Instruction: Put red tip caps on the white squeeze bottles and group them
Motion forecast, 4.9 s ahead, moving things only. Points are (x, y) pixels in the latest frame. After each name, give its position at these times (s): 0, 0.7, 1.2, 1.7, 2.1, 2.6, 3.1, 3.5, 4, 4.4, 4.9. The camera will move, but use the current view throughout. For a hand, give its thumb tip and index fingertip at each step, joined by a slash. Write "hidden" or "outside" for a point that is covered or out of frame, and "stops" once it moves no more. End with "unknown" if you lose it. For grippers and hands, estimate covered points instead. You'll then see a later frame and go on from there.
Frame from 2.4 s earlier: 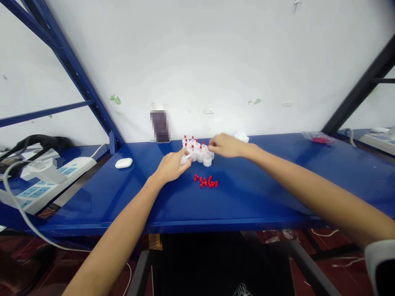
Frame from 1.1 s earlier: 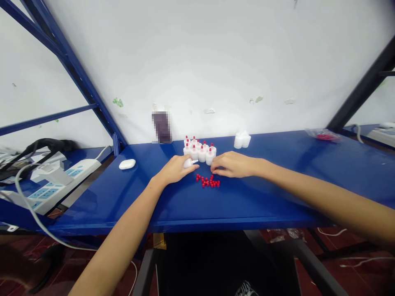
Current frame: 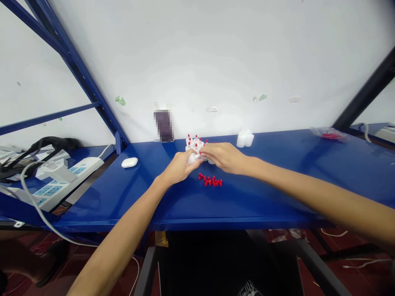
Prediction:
white nozzle bottle top: (194, 158) (202, 163) stops
white nozzle bottle top: hidden (185, 158) (186, 158) (186, 155) (188, 157) (190, 152) (197, 144) (202, 158) stops
red tip cap: hidden hidden (199, 174) (199, 152) (196, 153) hidden hidden hidden hidden (202, 155) (202, 155)
red tip cap: hidden hidden hidden hidden hidden hidden hidden hidden (201, 177) (195, 147) (190, 152)
left hand: (204, 161)/(199, 159) (191, 159)/(190, 159) (189, 162)/(192, 161) (191, 157)/(190, 161) (194, 159)/(193, 159) (190, 150)/(193, 157) (184, 146)/(188, 154) (181, 149)/(184, 158) (188, 152)/(189, 156) stops
right hand: (204, 157)/(201, 160) (204, 160)/(211, 162) (205, 173)/(200, 176) (200, 156)/(198, 157) (197, 154)/(196, 156) (195, 152)/(193, 157) (201, 146)/(206, 148) (200, 151)/(208, 151) (203, 177)/(204, 179) (196, 149)/(194, 153) (193, 154)/(191, 158)

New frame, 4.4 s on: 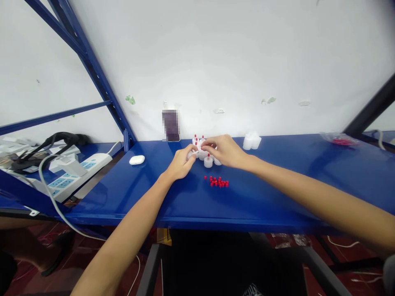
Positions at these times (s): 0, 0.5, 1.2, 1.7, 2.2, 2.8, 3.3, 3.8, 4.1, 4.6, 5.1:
white nozzle bottle top: (192, 155) (192, 155) (195, 149) (203, 145) (208, 154) stops
stack of white nozzle tops: (248, 143) (248, 143) (248, 143) hidden hidden (247, 142) (247, 144) (226, 141) (199, 153) (192, 148) (193, 153)
left hand: (197, 154)/(199, 153) (197, 155)/(198, 155) (194, 144)/(195, 157) (189, 147)/(193, 153) (194, 152)/(194, 161) (195, 154)/(194, 162) (196, 153)/(195, 162) (206, 162)/(204, 149) (207, 158)/(200, 140) (198, 150)/(195, 142) (196, 157)/(197, 150)
right hand: (204, 149)/(201, 153) (200, 154)/(198, 157) (201, 152)/(201, 158) (208, 146)/(214, 153) (205, 141)/(212, 146) (251, 143)/(248, 140) (244, 148)/(241, 142) (224, 149)/(221, 140) (200, 157)/(191, 147) (205, 159)/(201, 142) (203, 173)/(208, 176)

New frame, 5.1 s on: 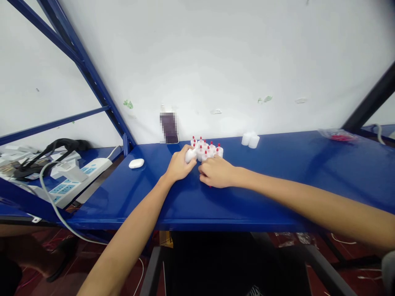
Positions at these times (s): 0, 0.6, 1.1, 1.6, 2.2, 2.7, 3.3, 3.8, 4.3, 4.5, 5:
stack of white nozzle tops: (191, 155) (201, 164) (201, 166) (204, 170) (195, 162) (193, 160) (199, 165) (200, 164) (205, 166) (199, 163) (193, 161)
white nozzle bottle top: hidden hidden hidden hidden hidden hidden hidden hidden hidden (223, 145) (226, 156)
red tip cap: (201, 177) (211, 158) (214, 161) (215, 166) (233, 157) (227, 154) hidden hidden hidden hidden hidden
red tip cap: hidden hidden hidden hidden hidden hidden (212, 160) (208, 162) (224, 146) (231, 139) (229, 146)
left hand: (194, 158)/(195, 151) (203, 170)/(206, 162) (204, 171)/(207, 163) (211, 174)/(209, 167) (204, 164)/(201, 162) (201, 162)/(194, 168) (206, 168)/(199, 172) (206, 167)/(202, 171) (212, 169)/(209, 172) (209, 165)/(205, 165) (199, 162)/(198, 165)
right hand: (202, 174)/(207, 177) (213, 160)/(212, 161) (216, 163)/(215, 163) (217, 167)/(217, 172) (230, 159)/(240, 165) (226, 162)/(230, 167) (214, 162)/(212, 163) (212, 163)/(208, 165) (215, 164)/(215, 170) (230, 143)/(235, 151) (224, 151)/(234, 156)

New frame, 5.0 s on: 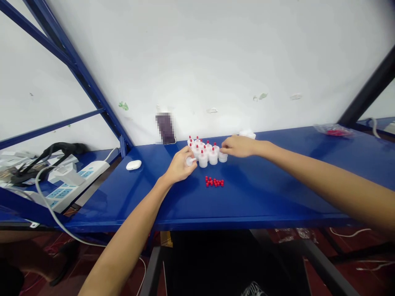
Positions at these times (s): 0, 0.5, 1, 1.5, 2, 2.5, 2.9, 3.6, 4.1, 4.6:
stack of white nozzle tops: (189, 161) (190, 159) (197, 163) (194, 163) (194, 161) (189, 158) (188, 157) (190, 161) (198, 168) (199, 169)
white nozzle bottle top: hidden hidden hidden hidden hidden (213, 145) (223, 152) stops
red tip cap: hidden (222, 178) (207, 156) (203, 156) hidden hidden hidden (223, 147) stops
red tip cap: hidden hidden hidden hidden hidden hidden (222, 184) (222, 182) (206, 164) (203, 163)
left hand: (196, 162)/(195, 165) (195, 161)/(190, 166) (201, 166)/(199, 167) (203, 166)/(204, 158) (199, 162)/(195, 163) (196, 159)/(193, 159) (190, 161)/(195, 155) (195, 164)/(191, 167) (200, 173)/(199, 172) (205, 170)/(203, 171)
right hand: (221, 150)/(231, 155) (228, 182)/(221, 181) (208, 160)/(207, 159) (204, 160)/(203, 160) (201, 161)/(205, 166) (218, 143)/(227, 150) (222, 147)/(232, 148) (223, 187)/(227, 186) (207, 165)/(208, 168) (206, 165)/(208, 172)

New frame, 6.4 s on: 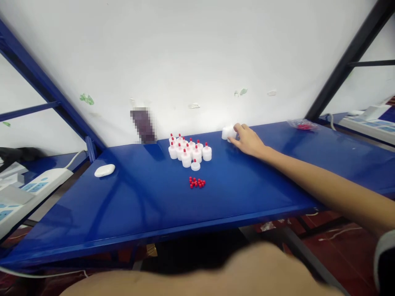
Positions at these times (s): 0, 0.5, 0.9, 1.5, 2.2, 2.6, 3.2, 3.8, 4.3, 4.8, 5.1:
stack of white nozzle tops: (233, 134) (229, 143) (183, 152) (175, 159) (171, 157) (171, 157) (181, 167) stops
red tip cap: hidden hidden hidden hidden (190, 178) (190, 173) (193, 158) (196, 151) (193, 159) stops
right hand: (230, 139)/(232, 132) (224, 149)/(226, 140) (180, 161)/(182, 147) (179, 167)/(171, 157) (195, 176)/(190, 181) (192, 174)/(191, 176) (193, 160)/(197, 165) (196, 155)/(200, 162) (193, 158)/(196, 164) stops

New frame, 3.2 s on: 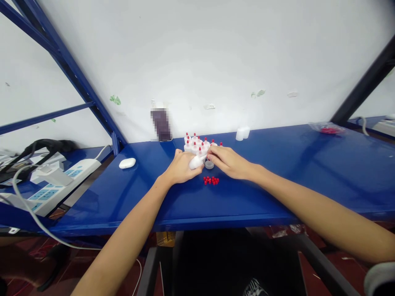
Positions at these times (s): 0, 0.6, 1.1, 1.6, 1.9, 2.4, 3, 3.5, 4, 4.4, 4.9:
stack of white nozzle tops: (197, 162) (197, 161) (199, 163) (198, 160) (199, 161) (185, 153) (180, 150) (181, 151) (184, 152) (188, 156) (193, 158)
white nozzle bottle top: hidden hidden hidden hidden hidden (210, 140) (209, 161) hidden hidden hidden (209, 162)
red tip cap: (208, 155) (211, 149) (208, 156) (207, 156) (208, 156) (218, 137) hidden hidden hidden hidden hidden
red tip cap: hidden hidden hidden hidden hidden hidden hidden hidden (203, 175) (204, 161) (205, 152)
left hand: (203, 166)/(197, 167) (205, 166)/(197, 170) (206, 167)/(200, 169) (207, 164)/(203, 156) (208, 163)/(203, 157) (197, 155)/(191, 150) (189, 149)/(186, 154) (191, 150)/(183, 160) (194, 151)/(185, 159) (198, 156)/(190, 163) (201, 161)/(198, 158)
right hand: (209, 157)/(211, 162) (211, 152)/(215, 159) (208, 155)/(211, 161) (209, 156)/(208, 161) (208, 155)/(211, 162) (216, 140)/(222, 149) (208, 155)/(215, 163) (206, 177)/(204, 181) (206, 176)/(205, 180) (205, 162)/(204, 165) (207, 153)/(204, 156)

